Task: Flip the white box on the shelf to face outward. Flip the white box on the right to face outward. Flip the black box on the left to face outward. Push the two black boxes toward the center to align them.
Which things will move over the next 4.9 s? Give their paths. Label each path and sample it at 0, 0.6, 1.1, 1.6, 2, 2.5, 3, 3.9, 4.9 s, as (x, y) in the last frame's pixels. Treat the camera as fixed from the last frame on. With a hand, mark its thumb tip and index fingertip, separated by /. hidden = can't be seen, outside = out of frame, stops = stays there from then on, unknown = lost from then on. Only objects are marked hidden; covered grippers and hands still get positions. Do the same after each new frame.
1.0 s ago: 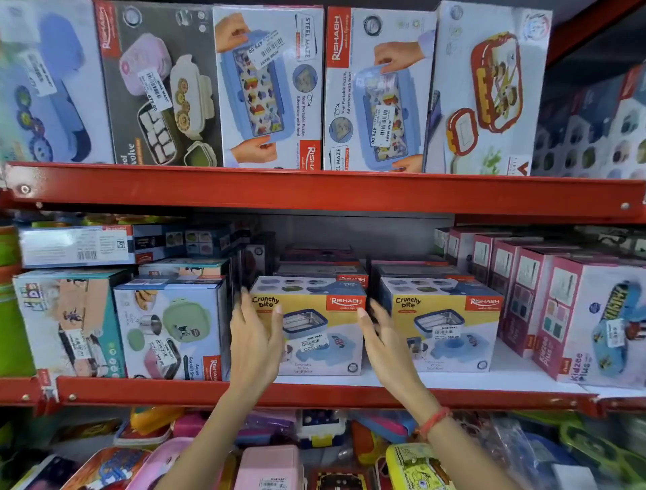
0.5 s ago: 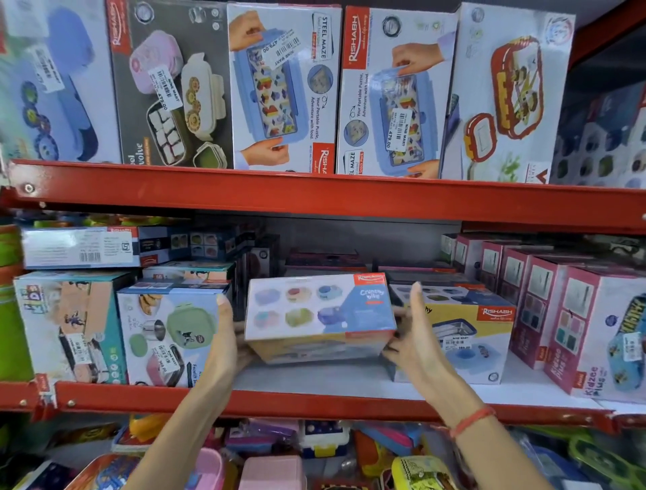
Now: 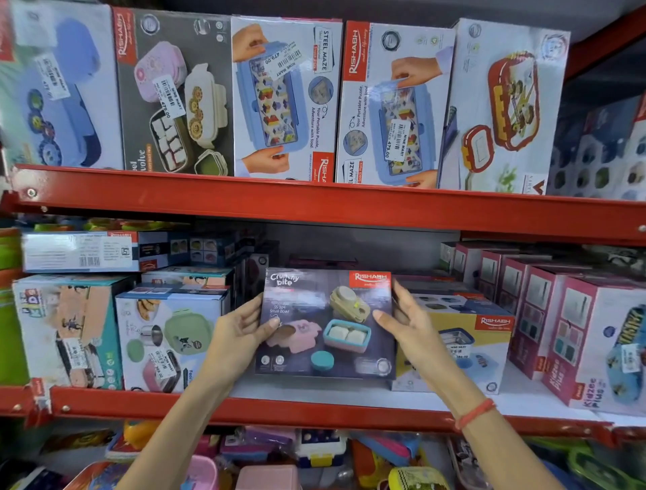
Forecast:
Crunchy Bite lunch box carton: (325, 321) (320, 352) (324, 350) (324, 350) (324, 350) (324, 350) (324, 350) (324, 350) (329, 355)
Crunchy Bite lunch box carton: (459, 343) (459, 343) (459, 343) (459, 343) (459, 342) (470, 329) (467, 345) stops
left hand: (276, 327)/(269, 297) (273, 371)/(256, 332) (298, 357)/(287, 326) (417, 347)/(401, 337) (387, 320)/(394, 332) (425, 322)/(410, 297) (413, 357)/(404, 318) (291, 354)/(292, 331) (239, 357)/(263, 334)
right hand: (375, 315)/(387, 277) (365, 355)/(383, 315) (410, 352)/(413, 323) (528, 343)/(520, 331) (526, 316)/(495, 336) (518, 302)/(512, 282) (511, 346)/(517, 310) (431, 343)/(419, 323) (406, 366)/(394, 326)

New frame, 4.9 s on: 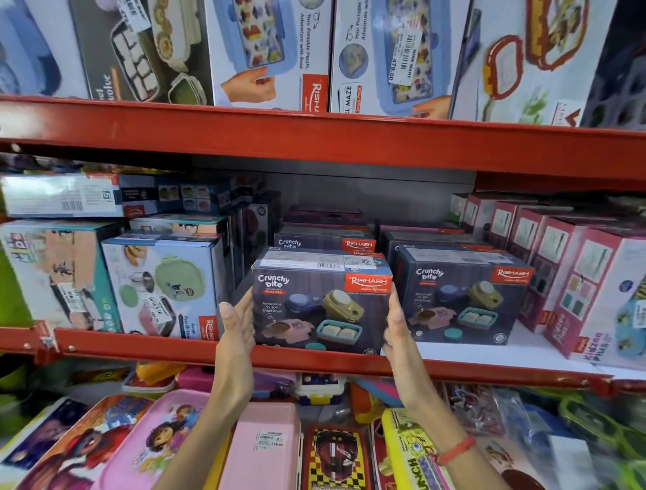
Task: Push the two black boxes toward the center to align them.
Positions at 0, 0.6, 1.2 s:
Crunchy Bite lunch box carton: (462, 298) (462, 298) (473, 306)
left hand: (225, 303)/(255, 282) (405, 314)/(418, 297) (447, 309)/(408, 286)
right hand: (398, 315)/(391, 276) (526, 305)/(501, 295) (564, 303)/(536, 286)

